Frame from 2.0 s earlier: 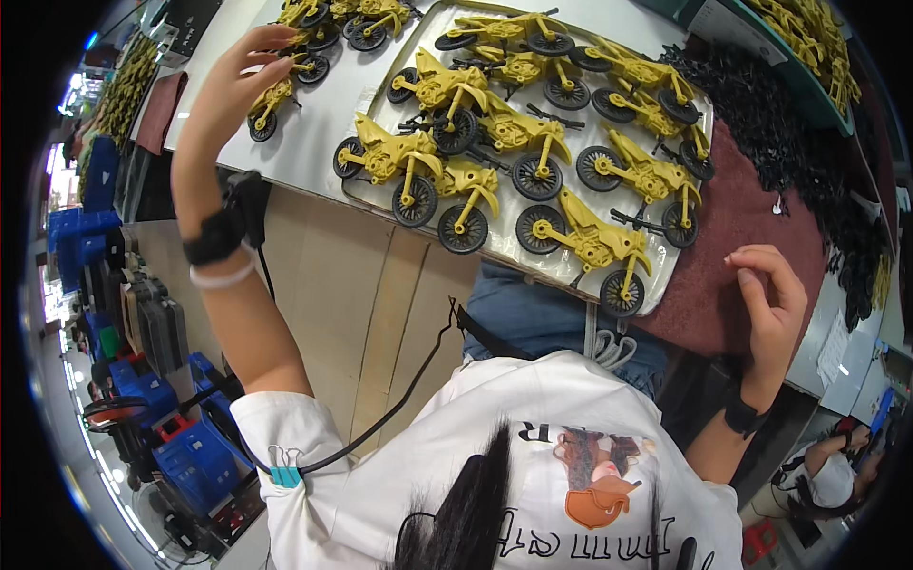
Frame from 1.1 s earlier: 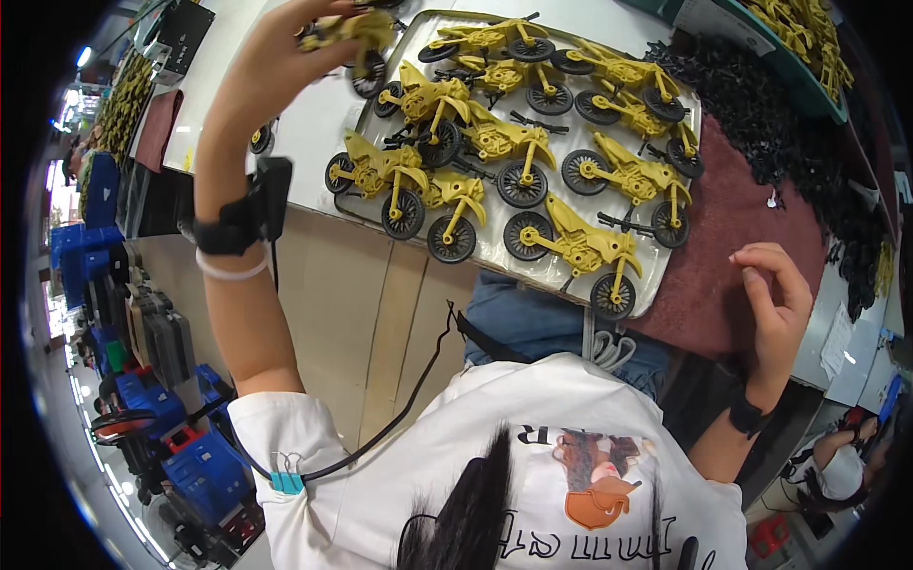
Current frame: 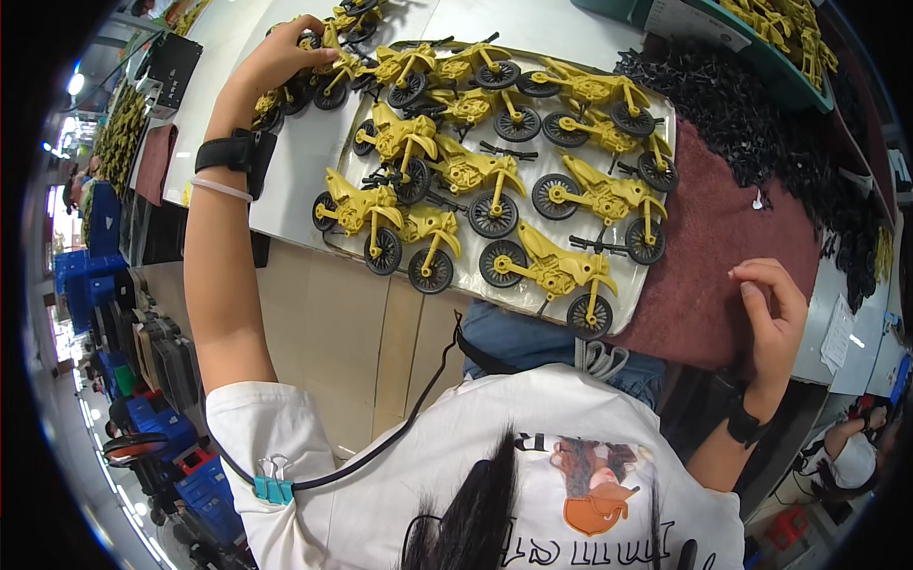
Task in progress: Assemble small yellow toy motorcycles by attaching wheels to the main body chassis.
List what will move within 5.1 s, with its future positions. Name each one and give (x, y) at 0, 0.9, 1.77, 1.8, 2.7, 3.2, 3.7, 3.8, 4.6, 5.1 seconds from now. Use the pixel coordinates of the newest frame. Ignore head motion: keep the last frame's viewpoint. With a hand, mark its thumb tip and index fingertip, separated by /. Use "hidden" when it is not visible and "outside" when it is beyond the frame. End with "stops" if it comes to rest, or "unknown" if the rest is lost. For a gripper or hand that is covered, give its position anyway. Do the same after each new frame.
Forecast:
yellow toy motorcycle: (325, 40) (289, 41) (306, 171) (314, 180) (578, 211) (527, 204) (517, 214) stops
yellow toy motorcycle: (265, 107) (265, 107) (265, 107) (265, 107) (265, 107) (265, 107) (265, 107) (265, 107) (255, 187) (473, 116)
left hand: (333, 52)/(319, 30) (277, 49)/(268, 46) (247, 189)/(233, 156) (256, 211)/(240, 172) (446, 286)/(435, 254) (469, 264)/(479, 257) (248, 172)/(238, 160) (256, 152)/(232, 142) (242, 197)/(243, 164) (437, 115)/(476, 69)
right hand: (748, 287)/(742, 278) (642, 290)/(665, 206) (629, 80)/(609, 50) (629, 82)/(608, 53) (620, 252)/(610, 182) (565, 214)/(571, 155) (537, 229)/(562, 173) (536, 231)/(558, 169) (691, 258)/(683, 205) (661, 232)/(652, 177)

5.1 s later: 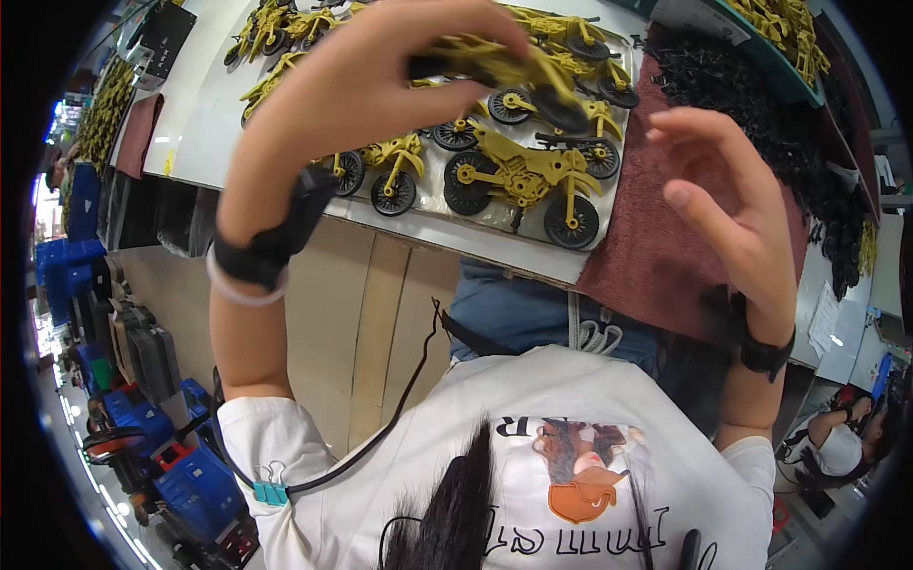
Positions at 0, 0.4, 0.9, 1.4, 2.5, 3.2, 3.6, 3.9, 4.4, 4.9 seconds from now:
yellow toy motorcycle: (528, 174) (528, 174) (521, 182) (522, 195) stops
yellow toy motorcycle: (492, 67) (546, 110) stops
yellow toy motorcycle: (267, 85) (267, 85) (267, 85) (267, 91) (652, 158) (680, 127) (669, 150) (644, 138) (671, 169) outside
left hand: (449, 70)/(493, 27) (488, 103)/(536, 98) (238, 80)/(244, 64) (263, 114)/(255, 95) (636, 217)/(708, 114) (625, 195)/(657, 170) (770, 185)/outside (618, 174)/(639, 88) (607, 186)/(654, 125) (525, 8)/outside
right hand: (673, 193)/(664, 140) (662, 196)/(650, 151) (561, 268)/(530, 237) (622, 263)/(601, 194) (723, 192)/(693, 124) (734, 194)/(711, 123) (708, 199)/(706, 128) (690, 194)/(712, 119) (700, 205)/(713, 149) (727, 178)/(729, 125)

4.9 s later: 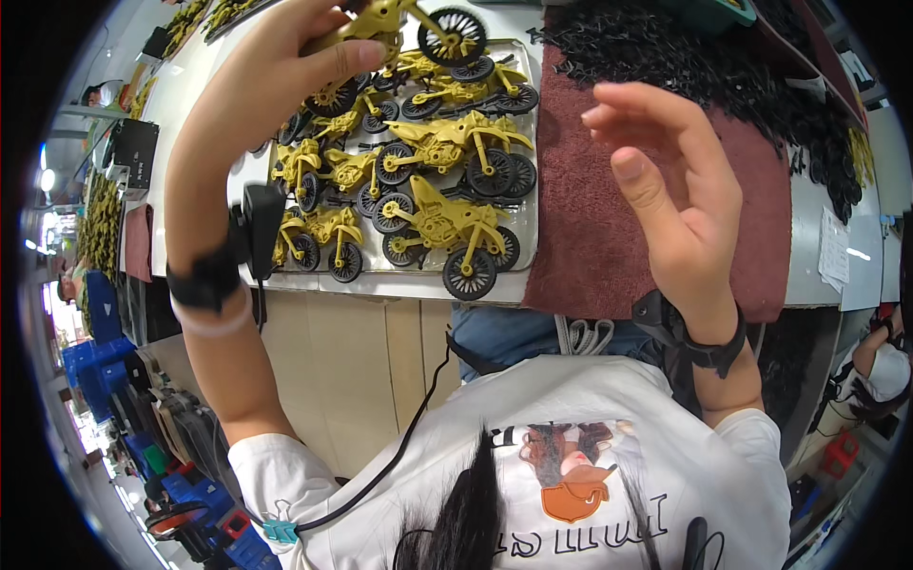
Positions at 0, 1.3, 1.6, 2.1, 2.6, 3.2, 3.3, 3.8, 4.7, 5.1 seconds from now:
yellow toy motorcycle: (378, 31) (430, 91) stops
yellow toy motorcycle: hidden (289, 27) (389, 9) (436, 54) (406, 61) stops
yellow toy motorcycle: (283, 70) (283, 70) (283, 70) (283, 70) (283, 70) (291, 44) (250, 25) (341, 217) (341, 247) (341, 247)
yellow toy motorcycle: (251, 123) (251, 123) (251, 123) (251, 123) (251, 123) (251, 123) (251, 123) (251, 123) (243, 94) (211, 62)
left hand: (390, 66)/(386, 20) (276, 42)/(293, 4) (366, 34)/outside (421, 76)/(439, 33) (269, 50)/(272, 26) (286, 56)/(296, 24) (259, 49)/(264, 15) (343, 245)/(333, 180) (249, 99)/(249, 66) (199, 70)/(201, 54)
right hand: (614, 156)/(605, 96) (700, 170)/(682, 159) (679, 176)/(664, 162) (680, 200)/(668, 188) (689, 194)/(675, 181) (699, 198)/(685, 186) (704, 197)/(689, 185) (675, 199)/(662, 189) (711, 205)/(699, 192) (715, 205)/(702, 195)

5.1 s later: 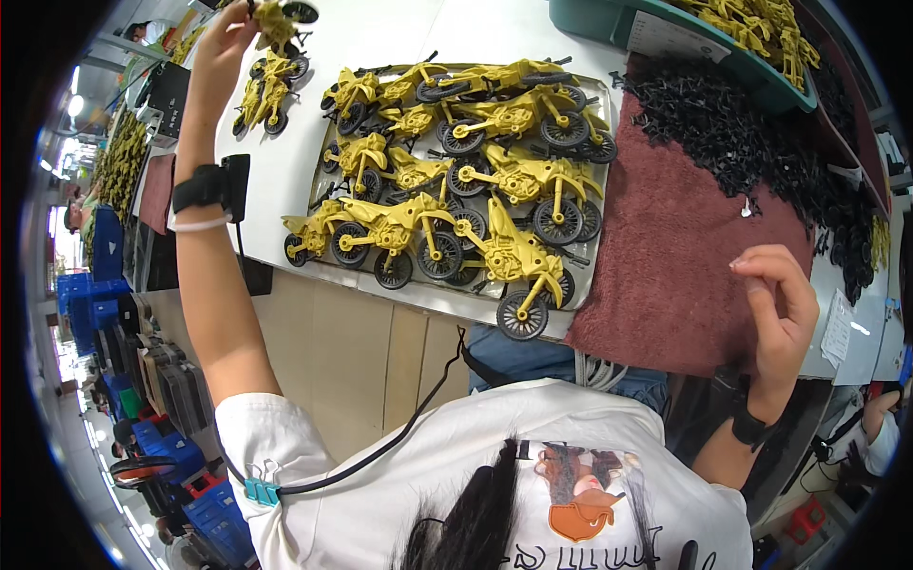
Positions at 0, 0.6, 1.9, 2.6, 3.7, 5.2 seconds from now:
yellow toy motorcycle: (275, 24) (416, 171) stops
yellow toy motorcycle: (281, 68) (281, 68) (321, 47) (422, 108) stops
yellow toy motorcycle: (254, 103) (254, 103) (254, 103) (254, 103) (254, 103) (268, 161)
left hand: (259, 29)/(264, 13) (410, 105)/(432, 89) (319, 84)/(329, 31) (501, 53)/(485, 23) (250, 50)/(252, 33) (267, 168)/(259, 164)

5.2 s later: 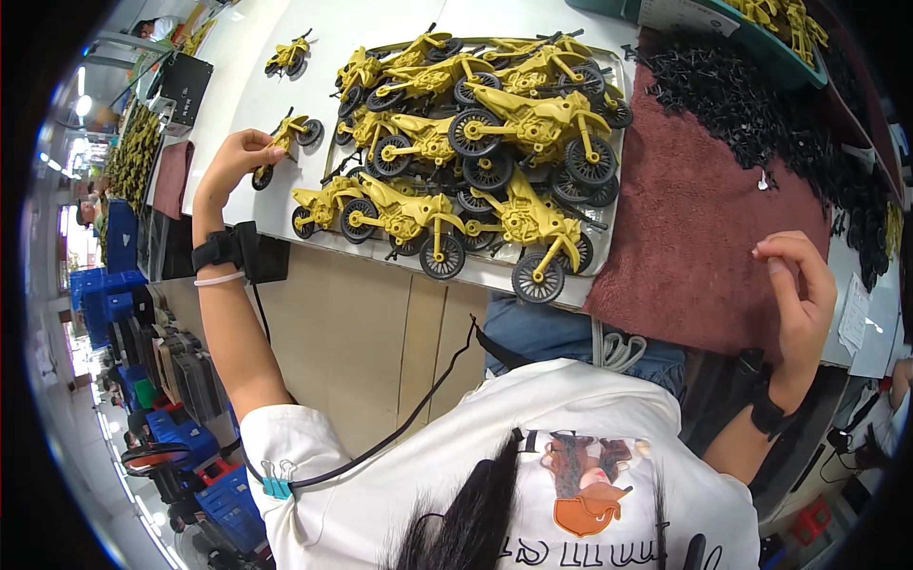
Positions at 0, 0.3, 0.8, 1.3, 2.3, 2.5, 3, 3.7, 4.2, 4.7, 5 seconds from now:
metal tray: (476, 154) (476, 154) (476, 154) (476, 154) (476, 154) (476, 154) (476, 154) (476, 154) (474, 152) (466, 144) (458, 136)
yellow toy motorcycle: (532, 221) (532, 221) (532, 221) (532, 221) (532, 221) (532, 221) (532, 221) (532, 221) (518, 216) (497, 215) (479, 215)
yellow toy motorcycle: (539, 71) (539, 71) (539, 71) (539, 71) (539, 71) (539, 71) (539, 71) (539, 71) (531, 72) (518, 75) (507, 69)
yellow toy motorcycle: (539, 125) (539, 125) (539, 125) (539, 125) (539, 125) (539, 125) (539, 125) (539, 125) (519, 129) (489, 126) (465, 116)
yellow toy motorcycle: (282, 140) (279, 128) (404, 179) (398, 181) (398, 181) (398, 181) (398, 181) (398, 181) (387, 177) (371, 178) (370, 165)
yellow toy motorcycle: (290, 56) (290, 56) (290, 56) (290, 56) (411, 70) (410, 86) (397, 90) (411, 81) (400, 85) (388, 91) (384, 85)
left hand: (281, 149)/(273, 146) (263, 145)/(265, 121) (364, 168)/(365, 132) (266, 75)/(285, 28) (382, 89)/(413, 29) (400, 110)/(439, 51) (348, 81)/(371, 55) (314, 209)/(329, 179) (369, 236)/(371, 202) (377, 229)/(345, 183) (383, 205)/(350, 166)
right hand: (774, 263)/(766, 255) (776, 267)/(768, 259) (776, 270)/(767, 260) (785, 268)/(777, 260) (781, 265)/(774, 256) (788, 277)/(781, 267) (784, 270)/(778, 263) (645, 280)/(656, 193) (586, 288)/(607, 185) (670, 335)/(679, 266) (668, 335)/(684, 269)

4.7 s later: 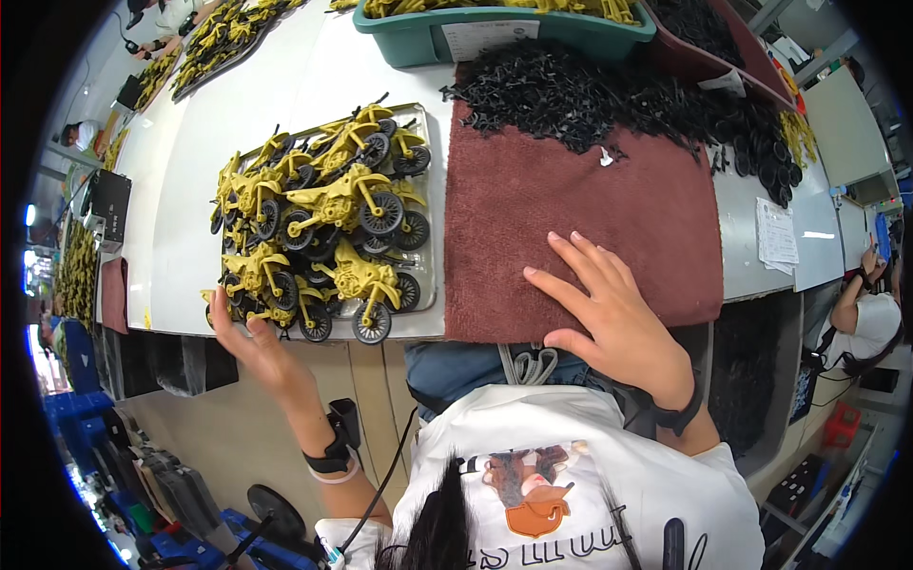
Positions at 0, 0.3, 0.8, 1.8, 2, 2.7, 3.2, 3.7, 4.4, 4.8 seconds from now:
metal tray: (328, 221) (327, 214) (319, 204) (332, 199) stops
yellow toy motorcycle: (357, 276) (347, 280) (337, 271) (368, 260) stops
yellow toy motorcycle: (285, 304) hidden hidden hidden hidden hidden (294, 281) (294, 281) hidden hidden
yellow toy motorcycle: (337, 201) (321, 197) (313, 177) (331, 174) stops
yellow toy motorcycle: (253, 271) (252, 259) (249, 250) hidden hidden hidden (253, 251) stops
yellow toy motorcycle: (248, 195) (247, 190) (245, 179) hidden hidden hidden (259, 172) (259, 172) hidden hidden
yellow motorcycle body half: hidden hidden hidden hidden hidden outside (673, 269) (594, 284) (504, 243) (525, 246)
yellow motorcycle body half: hidden hidden hidden hidden hidden outside (681, 273) (607, 286) (604, 273) (545, 291)
left hand: (260, 311)/(234, 279) (262, 291)/(237, 264) (254, 288)/(229, 266) (347, 203)/(347, 169) outside outside (684, 349)/(688, 238) (630, 351)/(594, 263) (481, 241)/(480, 195) (498, 254)/(507, 224)
right hand: (550, 336)/(530, 271) (552, 337)/(538, 271) (602, 339)/(600, 290) (648, 316)/(647, 290) (634, 311)/(632, 287) (685, 303)/(689, 275) (650, 315)/(684, 268) (591, 353)/(608, 316) (640, 272)/(639, 254) (575, 329)/(590, 302)

